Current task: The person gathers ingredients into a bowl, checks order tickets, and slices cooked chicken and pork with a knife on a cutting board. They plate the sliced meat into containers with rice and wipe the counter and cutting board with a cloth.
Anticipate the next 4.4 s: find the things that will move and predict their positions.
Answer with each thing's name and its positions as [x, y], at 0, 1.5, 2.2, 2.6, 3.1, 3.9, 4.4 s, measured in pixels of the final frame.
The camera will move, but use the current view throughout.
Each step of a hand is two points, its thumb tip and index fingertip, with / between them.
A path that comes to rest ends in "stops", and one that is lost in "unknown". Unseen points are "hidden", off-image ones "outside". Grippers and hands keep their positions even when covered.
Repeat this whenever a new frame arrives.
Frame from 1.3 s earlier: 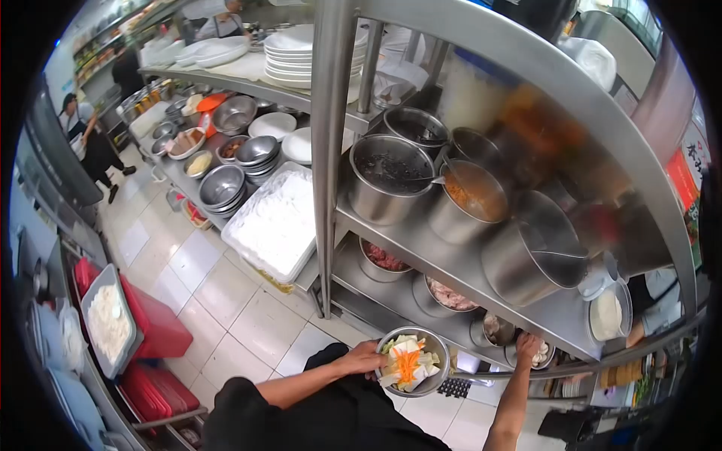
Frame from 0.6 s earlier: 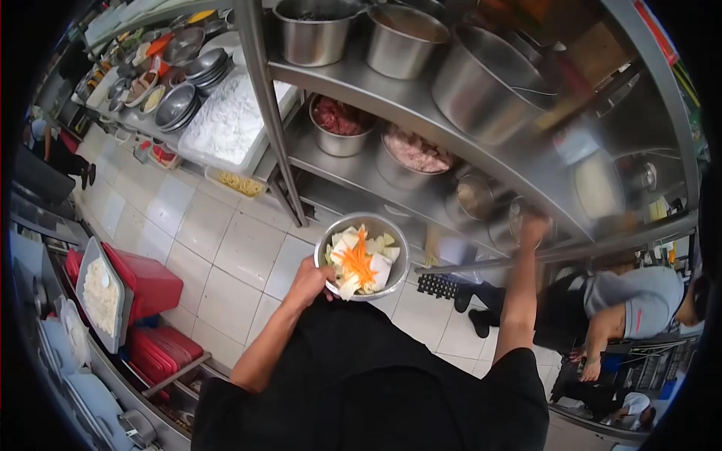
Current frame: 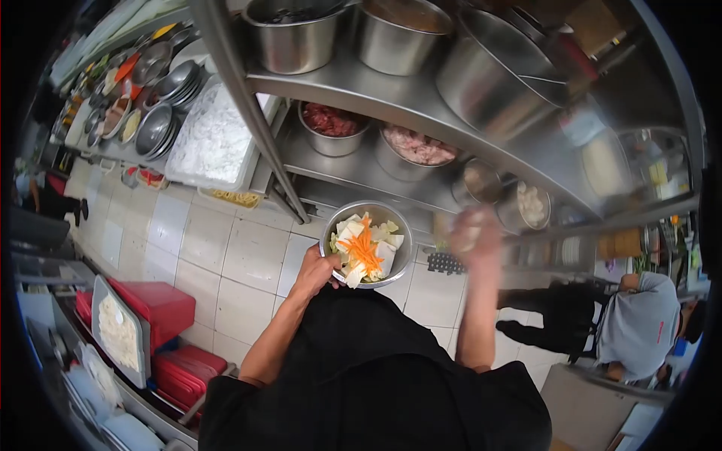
steel bowl of mixed vegetables: [365, 245] [345, 253] [322, 255] [324, 253] [326, 251] [328, 244] [309, 240]
handful of white fish balls: [467, 235] [344, 251] [319, 251] [321, 251] [323, 250] [326, 240] [307, 237]
left hand: [339, 262]/[342, 255] [327, 278]/[328, 268] [307, 282]/[307, 275] [309, 280]/[311, 273] [313, 280]/[315, 275] [316, 273]/[315, 264] [297, 267]/[298, 259]

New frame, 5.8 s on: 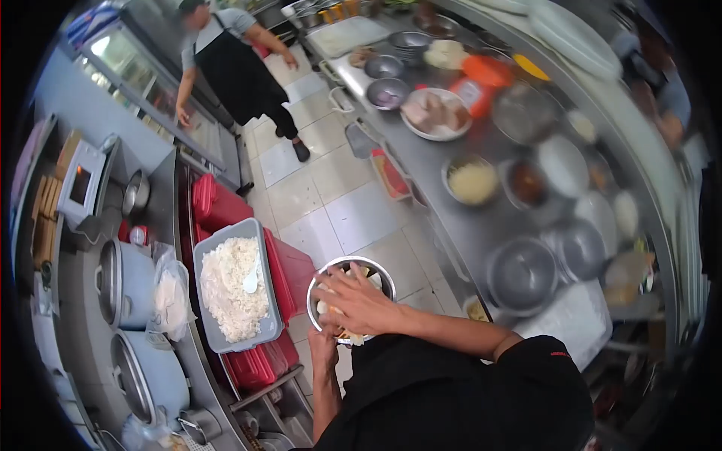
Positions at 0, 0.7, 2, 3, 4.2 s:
steel bowl of mixed vegetables: [351, 299] [323, 73] [299, 87] [299, 91] [295, 65]
steel bowl of yellow noodles: [470, 180] [470, 180] [407, 149] [517, 171] [517, 171]
handful of white fish balls: hidden [319, 109] [308, 102] [310, 115] [305, 91]
handful of pale food slices: [337, 298] [317, 99] [309, 92] [308, 108] [305, 85]
left hand: [336, 327]/[340, 318] [304, 121]/[310, 124] [292, 109]/[295, 111] [295, 123]/[299, 123] [289, 95]/[295, 93]
right hand: [325, 319]/[319, 289] [373, 107]/[378, 100] [392, 155]/[391, 160] [365, 86]/[369, 83] [318, 54]/[316, 53]

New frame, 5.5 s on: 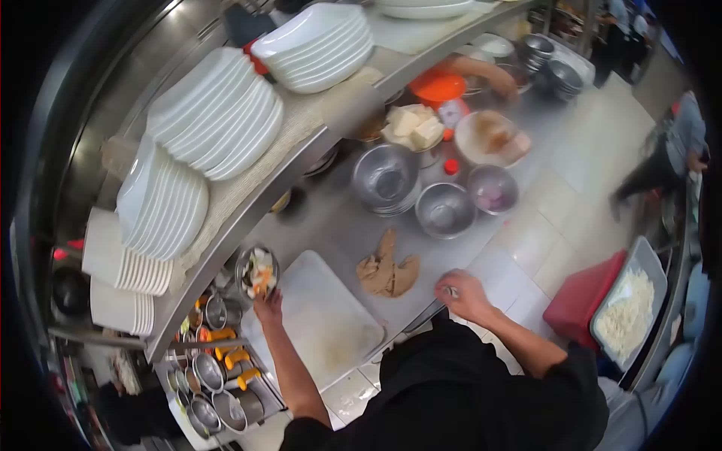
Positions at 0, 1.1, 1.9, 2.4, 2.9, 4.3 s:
steel bowl of mixed vegetables: [257, 273] [257, 235] stops
brown wiping cloth: [387, 269] [416, 225] hidden hidden hidden [455, 237]
white plastic jug with yellow cap: hidden hidden [531, 17] hidden hidden [477, 160]
left hand: [258, 290]/[263, 285] [418, 249]/[394, 237] [414, 256]/[398, 246] unknown
right hand: [439, 296]/[438, 288] [482, 233]/[476, 226] [527, 25]/[526, 18] unknown

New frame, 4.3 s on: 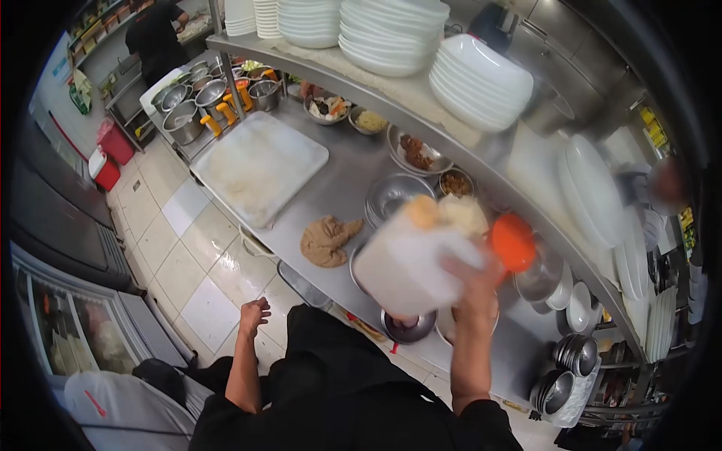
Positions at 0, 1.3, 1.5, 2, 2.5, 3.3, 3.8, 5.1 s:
brown wiping cloth: [328, 240] [331, 232] [333, 248] [467, 409] [508, 365] [525, 377] [517, 377] [517, 377]
white plastic jug with yellow cap: [413, 262] [357, 150] [357, 150] [357, 150] [357, 150] hidden hidden hidden
bunch of paper order tickets: [695, 227] [695, 227] [695, 227] [695, 227] [695, 227] [695, 227] [695, 227] [659, 258]
left hand: [263, 298]/[267, 304] [334, 246]/[345, 233] [331, 257]/[337, 249] [469, 403]/[471, 393] [500, 377]/[510, 356] [520, 395]/[533, 380] [636, 336]/[642, 318] [677, 291]/[678, 278]
right hand: [447, 256]/[454, 253] [302, 256]/[307, 257] [330, 308]/[333, 310] [402, 429]/[401, 429] [441, 427]/[439, 426] [554, 403]/[554, 402] [673, 352]/[677, 338] [670, 323]/[672, 312]

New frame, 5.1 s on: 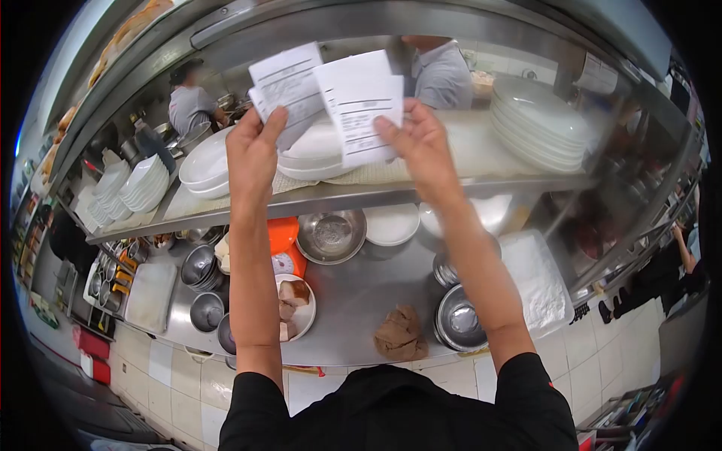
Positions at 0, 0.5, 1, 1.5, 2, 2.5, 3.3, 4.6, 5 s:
brown wiping cloth: [400, 334] [400, 334] [400, 334] [400, 334] [400, 334] [400, 334] [399, 335] [382, 330] [382, 330]
bunch of paper order tickets: [333, 104] [318, 150] [327, 164] [314, 173] [316, 196] [265, 85] hidden hidden hidden
left hand: [282, 108]/[285, 97] [290, 176]/[289, 149] [299, 182]/[304, 157] [291, 182]/[296, 164] [295, 196]/[302, 182] [256, 98]/[269, 99] [210, 59]/[195, 87] [205, 370]/[202, 369] [209, 361]/[209, 361]
right hand: [378, 118]/[383, 105] [346, 155]/[351, 143] [330, 172]/[348, 163] [320, 161]/[313, 149] [311, 183]/[312, 170] [359, 127]/[374, 103] [387, 342]/[396, 318] [296, 222]/[305, 202] [279, 145]/[306, 145]

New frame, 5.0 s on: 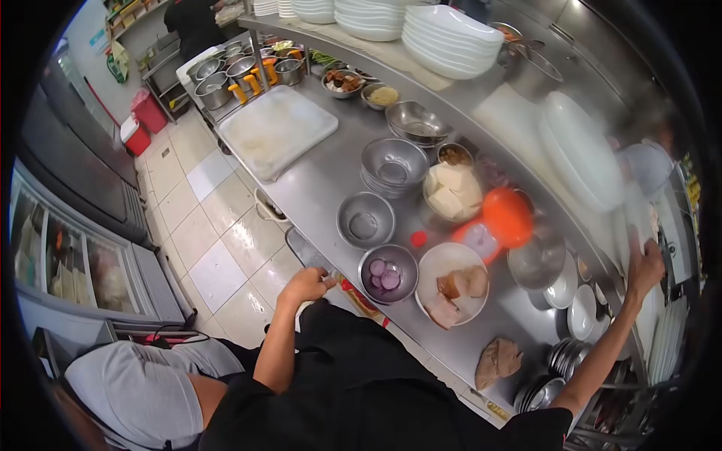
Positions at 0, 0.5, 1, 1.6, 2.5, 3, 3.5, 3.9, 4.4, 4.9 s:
steel bowl of mixed vegetables: [343, 82] [343, 82] [343, 82] [325, 82] [300, 81] [308, 74] stops
white oval serving dish: hidden [678, 300] [377, 225] [284, 112] [310, 90] [331, 96] [340, 88] stops
left hand: [335, 281]/[325, 274] [264, 180]/[259, 178] [312, 147]/[314, 155] [302, 94]/[307, 99] [309, 78]/[311, 84] [273, 111]/[279, 116] [272, 138]/[275, 145] [314, 133]/[316, 139] [379, 115]/[380, 120] [402, 98]/[403, 100]

